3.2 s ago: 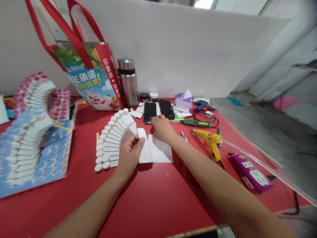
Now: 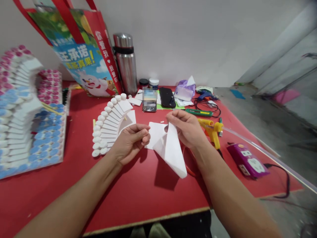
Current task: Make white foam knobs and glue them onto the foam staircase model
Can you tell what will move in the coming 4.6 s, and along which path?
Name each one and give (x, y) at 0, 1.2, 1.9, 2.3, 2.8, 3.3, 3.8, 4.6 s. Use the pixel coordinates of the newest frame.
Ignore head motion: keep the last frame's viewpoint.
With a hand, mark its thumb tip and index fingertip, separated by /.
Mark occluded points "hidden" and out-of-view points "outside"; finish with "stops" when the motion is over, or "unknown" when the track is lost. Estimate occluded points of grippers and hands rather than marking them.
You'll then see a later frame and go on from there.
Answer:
thin white sheet: (171, 149) (155, 136) (163, 133) (159, 146) (161, 147) (158, 138) (162, 143) (164, 145)
left hand: (151, 130)/(148, 128) (145, 123)/(149, 122) (146, 123)/(155, 119) (151, 129)/(153, 128) (149, 128)/(148, 132) (143, 124)/(140, 126) (140, 128)/(139, 124) (151, 130)/(148, 132)
right hand: (167, 116)/(168, 118) (169, 111)/(166, 112) (169, 125)/(169, 125) (157, 130)/(157, 124) (158, 135)/(159, 127) (161, 132)/(161, 123) (167, 127)/(165, 123) (171, 115)/(181, 125)

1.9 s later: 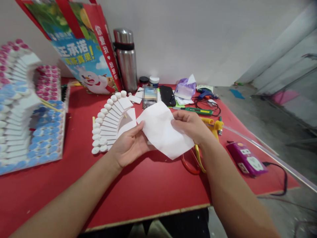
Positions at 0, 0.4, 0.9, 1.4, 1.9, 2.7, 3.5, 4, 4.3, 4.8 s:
thin white sheet: (163, 131) (159, 144) (161, 145) (158, 136) (163, 141) (164, 143) (163, 146) (165, 140) (167, 143) (171, 158)
left hand: (146, 121)/(155, 117) (152, 127)/(154, 126) (150, 126)/(148, 130) (143, 121)/(141, 124) (140, 125)/(139, 121) (151, 128)/(148, 130) (151, 127)/(149, 130) (146, 129)/(150, 127) (151, 128)/(150, 126) (156, 133)/(157, 130)
right hand: (170, 123)/(169, 123) (158, 127)/(158, 122) (158, 132)/(159, 125) (161, 130)/(161, 121) (168, 124)/(165, 120) (172, 113)/(181, 123) (159, 136)/(164, 131) (169, 130)/(166, 125) (173, 133)/(167, 129) (159, 143)/(150, 136)

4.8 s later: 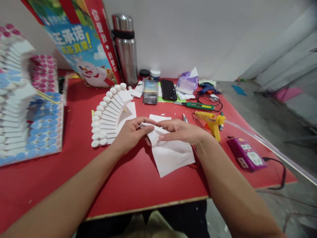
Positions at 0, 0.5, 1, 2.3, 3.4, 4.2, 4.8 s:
thin white sheet: (171, 152) (172, 142) (173, 156) (178, 148) (177, 149) (166, 140) (173, 153)
left hand: (156, 127)/(158, 124) (153, 127)/(157, 124) (152, 133)/(155, 137) (153, 129)/(155, 128) (154, 133)/(150, 139) (150, 127)/(151, 132) (153, 127)/(152, 136)
right hand: (159, 137)/(150, 130) (167, 136)/(156, 132) (154, 132)/(145, 136) (155, 127)/(159, 133) (157, 133)/(157, 137) (155, 127)/(153, 132) (155, 128)/(157, 129)

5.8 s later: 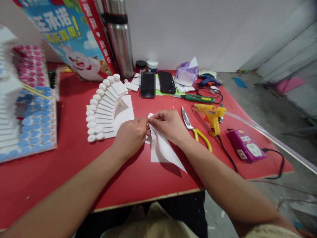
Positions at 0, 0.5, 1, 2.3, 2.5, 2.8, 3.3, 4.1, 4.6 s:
thin white sheet: (164, 147) (164, 145) (164, 145) (164, 142) (165, 142) (167, 139) (166, 137) (170, 139) (164, 142)
left hand: (145, 124)/(145, 126) (149, 119)/(154, 119) (150, 120)/(152, 120) (146, 119)/(149, 122) (146, 119)/(150, 120) (150, 117)/(152, 118) (151, 118)/(151, 121) (152, 116)/(149, 117) (147, 115)/(149, 118)

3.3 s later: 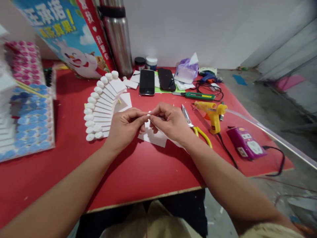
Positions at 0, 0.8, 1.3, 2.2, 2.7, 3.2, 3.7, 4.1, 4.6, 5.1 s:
left hand: (151, 116)/(151, 119) (151, 114)/(149, 115) (147, 113)/(148, 116) (150, 115)/(152, 115) (149, 114)/(149, 115) (150, 115)/(153, 115) (150, 115)/(151, 115) (148, 114)/(151, 115) (149, 113)/(149, 112) (150, 113)/(148, 112)
right hand: (148, 117)/(151, 119) (149, 113)/(149, 116) (146, 115)/(149, 119) (145, 115)/(151, 118) (146, 115)/(153, 118) (145, 114)/(151, 118) (147, 113)/(154, 119) (152, 110)/(146, 122) (149, 112)/(148, 118) (149, 114)/(155, 121)

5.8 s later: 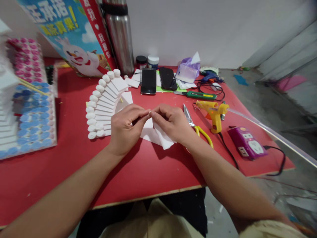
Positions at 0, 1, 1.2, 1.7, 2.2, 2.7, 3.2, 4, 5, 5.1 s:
thin white sheet: (162, 135) (163, 131) (160, 131) (164, 131) (167, 132) (167, 130) (159, 133) (160, 130) (167, 127) (169, 127)
right hand: (149, 113)/(154, 121) (149, 113)/(154, 117) (152, 114)/(155, 119) (154, 107)/(155, 116) (154, 108)/(151, 118) (149, 114)/(154, 117) (151, 113)/(152, 119) (150, 113)/(155, 119) (155, 110)/(151, 116) (154, 110)/(152, 117)

